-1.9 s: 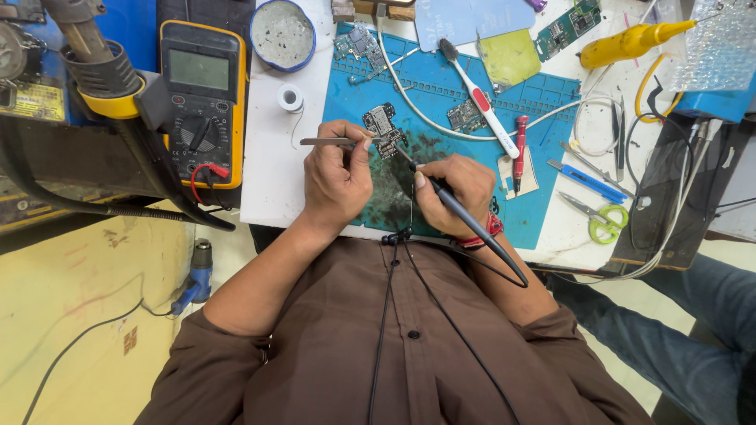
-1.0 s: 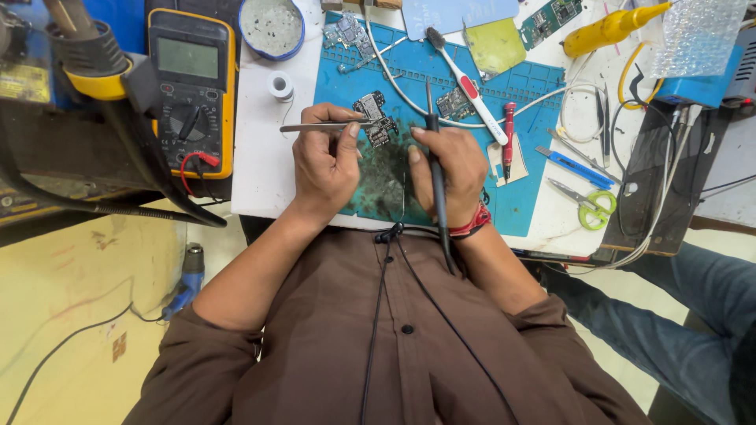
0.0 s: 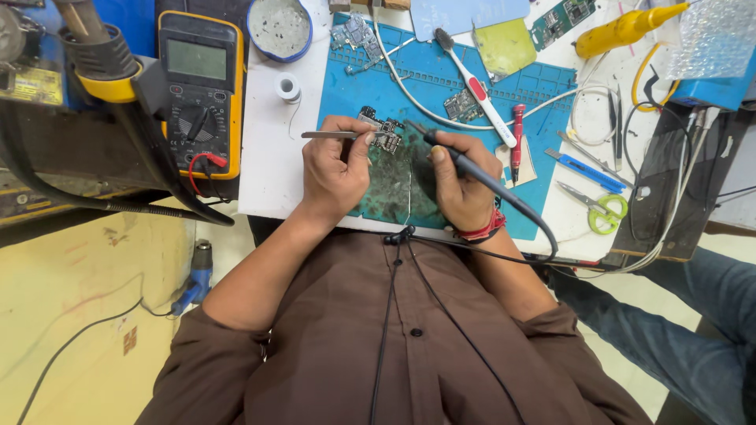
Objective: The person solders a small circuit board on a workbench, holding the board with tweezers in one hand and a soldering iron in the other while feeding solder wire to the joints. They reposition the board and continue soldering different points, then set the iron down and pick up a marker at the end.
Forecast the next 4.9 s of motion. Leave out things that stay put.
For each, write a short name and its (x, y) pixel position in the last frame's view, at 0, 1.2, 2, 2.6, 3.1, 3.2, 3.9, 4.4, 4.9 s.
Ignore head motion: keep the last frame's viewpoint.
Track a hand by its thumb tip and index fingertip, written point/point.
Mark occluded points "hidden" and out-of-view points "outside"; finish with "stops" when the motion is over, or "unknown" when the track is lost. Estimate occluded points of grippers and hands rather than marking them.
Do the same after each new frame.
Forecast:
soldering iron: (475, 170) (463, 187) (458, 186) (461, 198) stops
right hand: (438, 145)/(442, 133) (422, 162)/(425, 157) (421, 159)/(430, 151) (418, 165)/(425, 160) stops

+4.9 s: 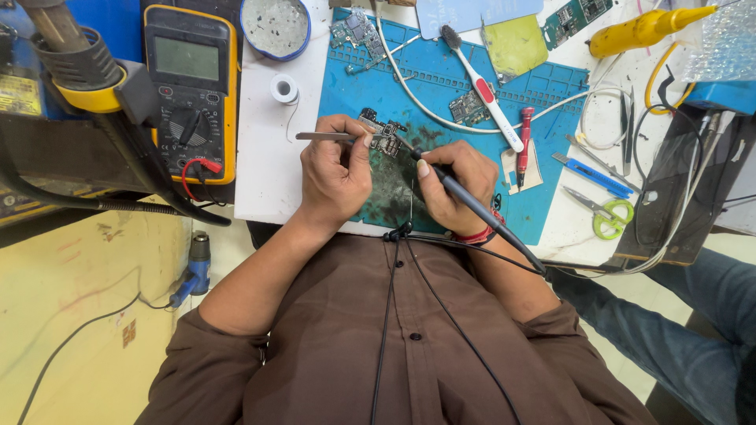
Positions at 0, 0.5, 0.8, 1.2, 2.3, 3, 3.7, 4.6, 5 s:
metal tweezers: (333, 137) (334, 137) (331, 135) (320, 129) (322, 121) (325, 124) (335, 129) stops
soldering iron: (461, 194) (460, 195) (459, 191) (465, 187) (420, 159) (452, 185) (460, 197) stops
left hand: (367, 134)/(357, 128) (367, 134)/(355, 127) (365, 133)/(354, 126) (355, 127)/(346, 121) (354, 120)/(345, 108) (358, 123)/(349, 117) (369, 128)/(359, 120) stops
right hand: (422, 162)/(429, 159) (420, 161)/(427, 157) (420, 158)/(427, 155) (435, 154)/(443, 148) (390, 152)/(407, 109) (420, 146)/(432, 130) (416, 159)/(422, 156) stops

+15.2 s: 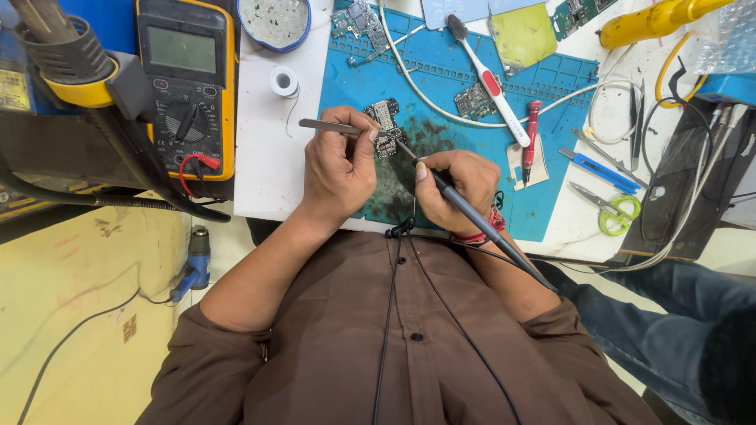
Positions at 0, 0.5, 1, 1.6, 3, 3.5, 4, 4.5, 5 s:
soldering iron: (459, 201) (466, 200) (462, 201) (459, 202) (460, 203) (456, 204) (457, 202) (478, 190) (470, 196)
right hand: (422, 166)/(427, 163) (427, 161)/(432, 160) (421, 165)/(430, 162) (419, 165)/(428, 161) (420, 167)/(429, 164) (416, 166)/(425, 161) (419, 166)/(428, 163) (427, 155)/(439, 146) (421, 161)/(430, 158)

